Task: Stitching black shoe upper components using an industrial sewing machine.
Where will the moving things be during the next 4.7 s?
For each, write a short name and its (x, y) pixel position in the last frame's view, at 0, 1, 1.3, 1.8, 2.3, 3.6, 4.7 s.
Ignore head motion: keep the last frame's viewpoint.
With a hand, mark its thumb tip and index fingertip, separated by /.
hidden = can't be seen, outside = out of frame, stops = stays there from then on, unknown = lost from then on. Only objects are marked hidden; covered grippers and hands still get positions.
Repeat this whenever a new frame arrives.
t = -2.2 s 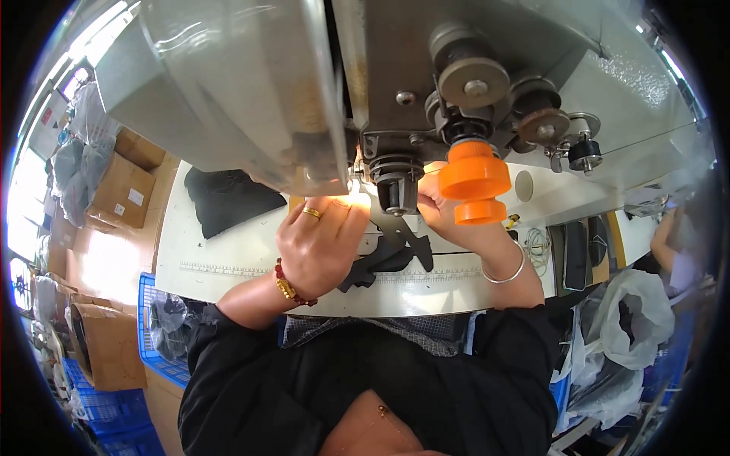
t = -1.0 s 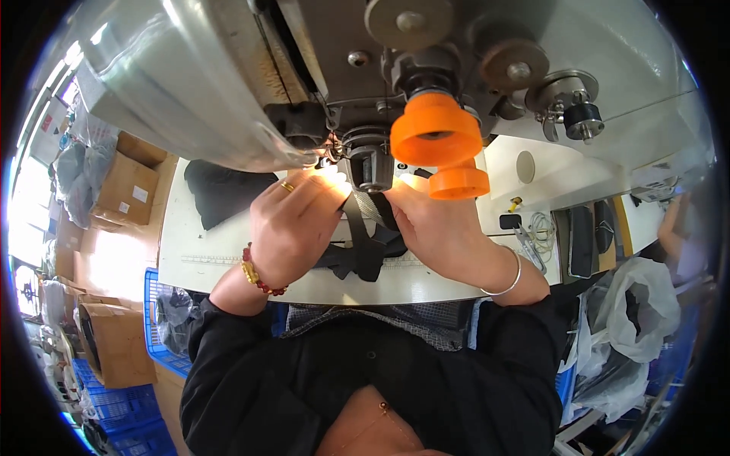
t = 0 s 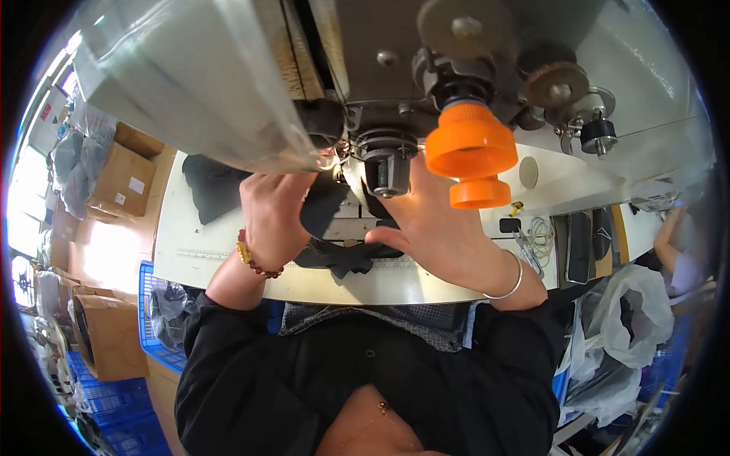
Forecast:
black curved shoe upper piece: (327, 202) (359, 205) (351, 194) (361, 200) (346, 186) (339, 201) hidden
left hand: (320, 188)/(328, 165) (333, 196)/(337, 183) (334, 188)/(331, 185) (334, 199)/(341, 191) (338, 187)/(339, 177) (338, 209)/(345, 198) (333, 183)/(340, 173)
right hand: (383, 210)/(374, 181) (381, 212)/(375, 202) (384, 205)/(372, 192) (380, 206)/(375, 197) (381, 199)/(375, 188) (382, 190)/(374, 182) (388, 186)/(371, 169)

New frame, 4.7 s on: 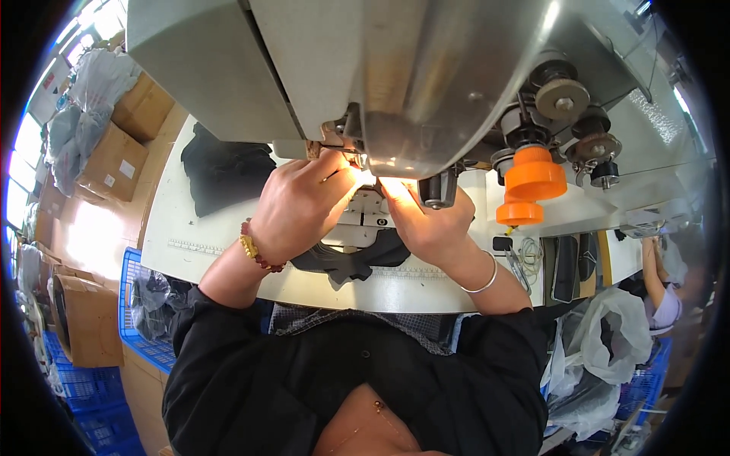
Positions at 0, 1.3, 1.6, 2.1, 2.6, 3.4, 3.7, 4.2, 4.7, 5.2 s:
black curved shoe upper piece: hidden (284, 136) (231, 196) stops
black curved shoe upper piece: hidden (350, 260) (350, 260) (350, 260) (350, 260) (353, 218) (380, 220) (371, 221) (368, 219) (372, 212)
black oval fabric panel: hidden (433, 202) (433, 202) (437, 198) (407, 205) (393, 193) (394, 195) (391, 196) (391, 203) (392, 196)
left hand: (346, 189)/(356, 180) (275, 111)/(277, 104) (218, 183)/(217, 180) (292, 244)/(292, 229) (308, 268)/(314, 257) (331, 198)/(338, 185) (344, 204)/(351, 191) (335, 201)/(345, 189) (334, 200)/(343, 190) (340, 196)/(350, 187)
right hand: (397, 197)/(384, 179) (441, 223)/(448, 203) (445, 222)/(451, 202) (451, 207)/(454, 201) (422, 196)/(404, 185) (406, 188)/(398, 177) (417, 203)/(416, 201) (400, 213)/(403, 199) (428, 211)/(438, 210) (412, 204)/(418, 201)

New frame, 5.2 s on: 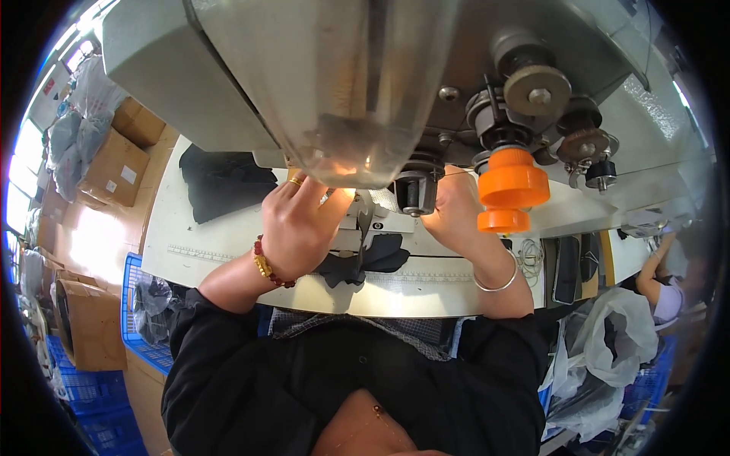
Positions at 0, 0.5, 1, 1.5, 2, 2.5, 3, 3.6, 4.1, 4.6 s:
black curved shoe upper piece: (365, 217) (393, 234) (394, 229) (378, 255) (386, 232) (371, 226) (366, 243) (372, 225) (330, 212) (368, 215)
black oval fabric panel: (386, 199) hidden hidden hidden hidden (385, 211) (381, 224) (385, 214) (365, 203) hidden
left hand: (332, 201)/(341, 192) (350, 221)/(360, 205) (348, 219)/(363, 202) (328, 208)/(334, 192) (350, 219)/(357, 209) (331, 211)/(346, 196) (330, 212)/(341, 194) (339, 206)/(348, 192) (326, 193)/(336, 178) (335, 212)/(346, 194)
right hand: (406, 207)/(413, 204) (404, 198)/(415, 199) (403, 202)/(416, 203) (410, 199)/(392, 183) (398, 209)/(409, 203) (390, 220)/(386, 212) (393, 226)/(396, 223) (393, 224)/(377, 204) (400, 226)/(388, 199) (388, 229)/(373, 217)

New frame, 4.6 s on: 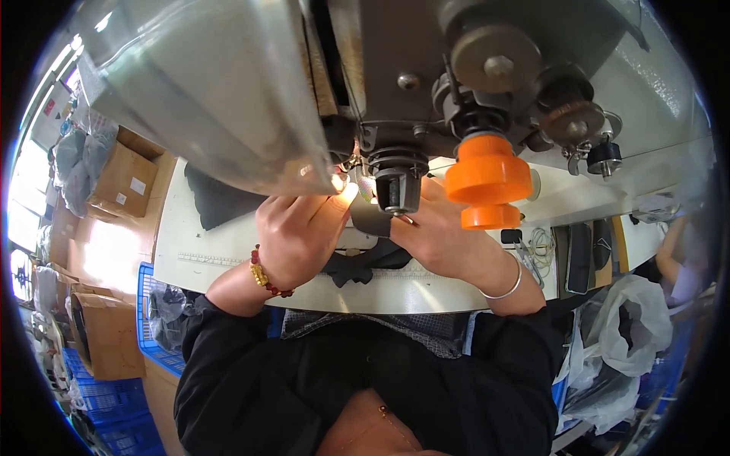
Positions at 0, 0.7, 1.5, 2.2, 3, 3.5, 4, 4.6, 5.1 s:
black curved shoe upper piece: (368, 214) (338, 204) (367, 188) (372, 196) hidden hidden hidden hidden (239, 205)
left hand: (335, 213)/(344, 194) (332, 205)/(337, 188) (351, 230)/(361, 217) (341, 206)/(348, 194) (334, 196)/(333, 194) (350, 197)/(343, 183) (342, 177)/(333, 172) (365, 101)/(360, 101) (210, 194)/(209, 195)
right hand: (389, 227)/(372, 216) (383, 212)/(374, 194) (392, 216)/(378, 204) (386, 205)/(387, 200) (395, 202)/(374, 185) (402, 194)/(391, 182) (444, 184)/(441, 169) (464, 211)/(466, 190) (458, 209)/(460, 188)

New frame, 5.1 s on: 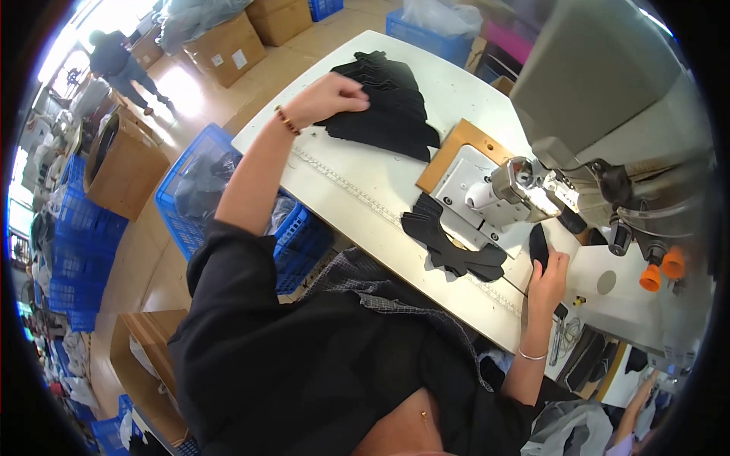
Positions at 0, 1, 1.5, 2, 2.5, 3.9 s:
black curved shoe upper piece: (447, 250) (447, 250) (447, 250) (513, 239) (527, 225) (519, 232)
black oval fabric panel: (538, 245) (543, 254) (553, 256) (547, 233) (552, 231) (546, 220)
left hand: (366, 107)/(360, 107) (420, 229)/(430, 222) (416, 228)/(416, 228) (504, 206)/(518, 194) (502, 211)/(526, 203) (503, 201)/(520, 194)
right hand: (538, 263)/(551, 248) (550, 259)/(556, 257) (570, 254)/(566, 247) (559, 226)/(549, 211) (549, 232)/(549, 223) (548, 231)/(548, 217)

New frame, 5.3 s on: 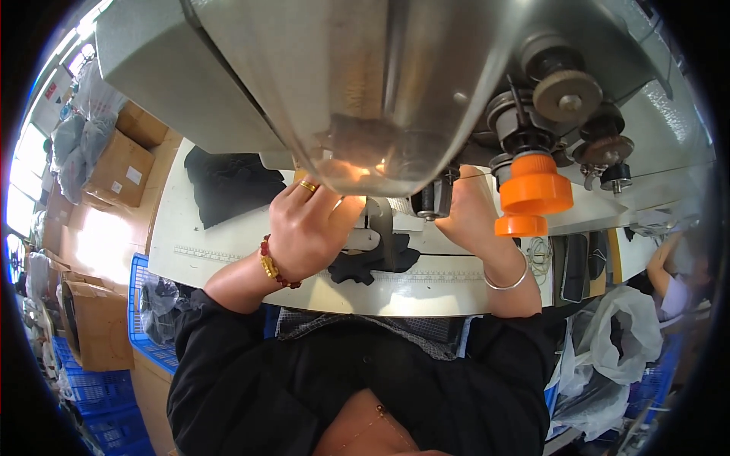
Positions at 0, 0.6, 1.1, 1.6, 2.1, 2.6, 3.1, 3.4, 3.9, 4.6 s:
black curved shoe upper piece: (383, 226) (386, 228) (394, 236) (398, 237) (370, 234) (387, 243) (380, 229) (351, 213) (380, 240) (361, 228)
black oval fabric panel: (401, 206) hidden hidden hidden (386, 217) (393, 221) (391, 217) (392, 213) (395, 249) (380, 223)
left hand: (349, 200)/(352, 193) (348, 215)/(366, 206) (360, 224)/(368, 211) (355, 209)/(368, 195) (330, 207)/(352, 186) (342, 221)/(359, 203) (342, 207)/(353, 192) (333, 193)/(347, 174) (344, 216)/(350, 206) (341, 199)/(354, 181)
right hand: (412, 216)/(425, 195) (416, 201)/(413, 194) (427, 189)/(424, 190) (407, 211)/(422, 210) (403, 221)/(394, 214) (408, 228)/(407, 223) (400, 222)/(397, 216) (395, 234)/(399, 209) (404, 230)/(392, 216) (396, 220)/(387, 210)

